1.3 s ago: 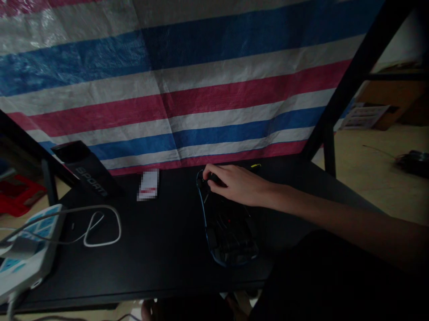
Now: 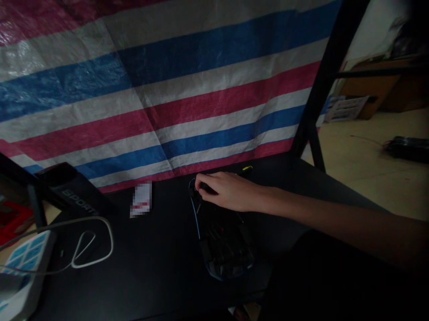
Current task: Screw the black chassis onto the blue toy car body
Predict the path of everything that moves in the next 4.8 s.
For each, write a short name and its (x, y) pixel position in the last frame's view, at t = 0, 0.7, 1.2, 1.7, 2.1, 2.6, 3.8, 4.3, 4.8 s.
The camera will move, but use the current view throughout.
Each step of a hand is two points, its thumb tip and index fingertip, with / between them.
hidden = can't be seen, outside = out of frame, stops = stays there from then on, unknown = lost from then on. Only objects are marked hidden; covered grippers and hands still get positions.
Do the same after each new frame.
black-handled screwdriver: (206, 188) (202, 187) (196, 189) (193, 196) (187, 197) (188, 196) (194, 195) (195, 195) (197, 193)
blue toy car body: (218, 233) (218, 233) (218, 233) (210, 237) (212, 236) (217, 233) stops
right hand: (201, 193)/(199, 193) (199, 195)/(195, 189) (193, 193)/(188, 191) (188, 202)/(184, 199) (184, 204)/(179, 202) (184, 199)/(182, 200) (188, 199)/(185, 197) (189, 199)/(184, 196) (192, 196)/(188, 190)

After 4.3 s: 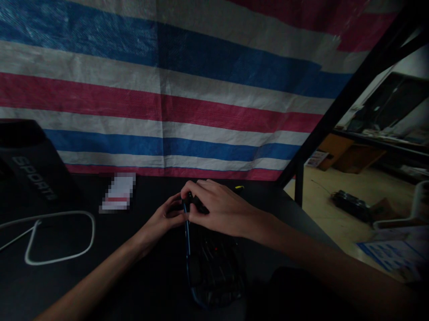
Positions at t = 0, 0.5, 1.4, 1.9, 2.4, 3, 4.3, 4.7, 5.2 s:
black-handled screwdriver: (197, 204) (199, 202) (194, 202) (197, 204) (197, 204) (199, 199) (197, 200) (197, 200) (204, 198)
left hand: (190, 214)/(185, 194) (190, 215)/(185, 194) (190, 213)/(186, 194) (190, 214)/(188, 196) (190, 215)/(186, 195) (191, 214)/(186, 194) (193, 213)/(191, 202) (192, 214)/(187, 195) (192, 212)/(187, 194)
right hand: (190, 207)/(184, 201) (193, 204)/(190, 196) (188, 207)/(184, 203) (190, 210)/(182, 205) (189, 206)/(181, 198) (193, 206)/(185, 198) (183, 197)/(172, 201) (188, 206)/(186, 200) (200, 206)/(185, 197)

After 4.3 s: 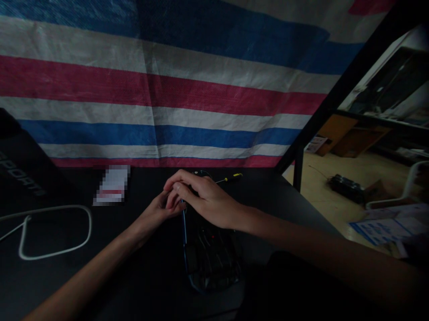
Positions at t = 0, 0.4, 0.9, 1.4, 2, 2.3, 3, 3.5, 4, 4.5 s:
black-handled screwdriver: (190, 190) (190, 190) (198, 188) (194, 191) (195, 195) (192, 192) (195, 185) (193, 198) (191, 185) (188, 188)
left hand: (188, 203)/(186, 192) (187, 204)/(183, 185) (187, 202)/(183, 184) (187, 203)/(184, 186) (187, 204)/(183, 184) (187, 204)/(184, 186) (187, 203)/(182, 184) (187, 205)/(184, 186) (187, 204)/(186, 189) (187, 205)/(183, 184)
right hand: (175, 187)/(164, 192) (181, 197)/(180, 190) (194, 195)/(177, 187) (186, 196)/(176, 192) (194, 196)/(189, 205) (195, 193)/(189, 205) (189, 189)/(184, 185) (199, 197)/(192, 210) (183, 181)/(176, 186) (182, 192)/(180, 190)

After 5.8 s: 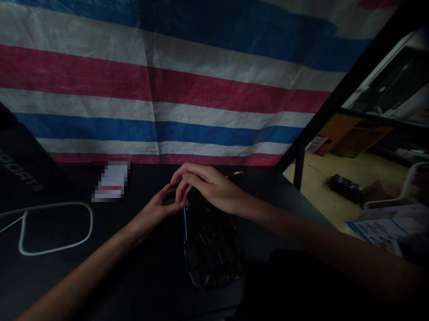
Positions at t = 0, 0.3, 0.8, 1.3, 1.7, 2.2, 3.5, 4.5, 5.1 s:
black-handled screwdriver: (190, 185) (191, 181) (198, 190) (202, 184) (212, 190) (243, 204) (248, 223) stops
left hand: (189, 202)/(186, 185) (188, 201)/(183, 181) (188, 202)/(183, 181) (188, 200)/(184, 182) (185, 198)/(181, 180) stops
right hand: (182, 177)/(175, 185) (189, 177)/(190, 180) (196, 196)/(189, 200) (207, 197)/(184, 189) (203, 173)/(200, 168) (230, 194)/(228, 192) (176, 184)/(195, 166) (183, 219)/(190, 176) (192, 204)/(192, 174)

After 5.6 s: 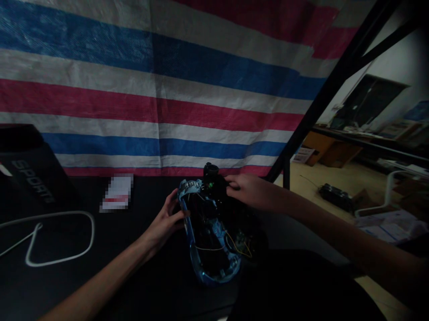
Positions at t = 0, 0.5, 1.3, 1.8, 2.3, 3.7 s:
black toy car chassis: (233, 218) (247, 207) (242, 215) stops

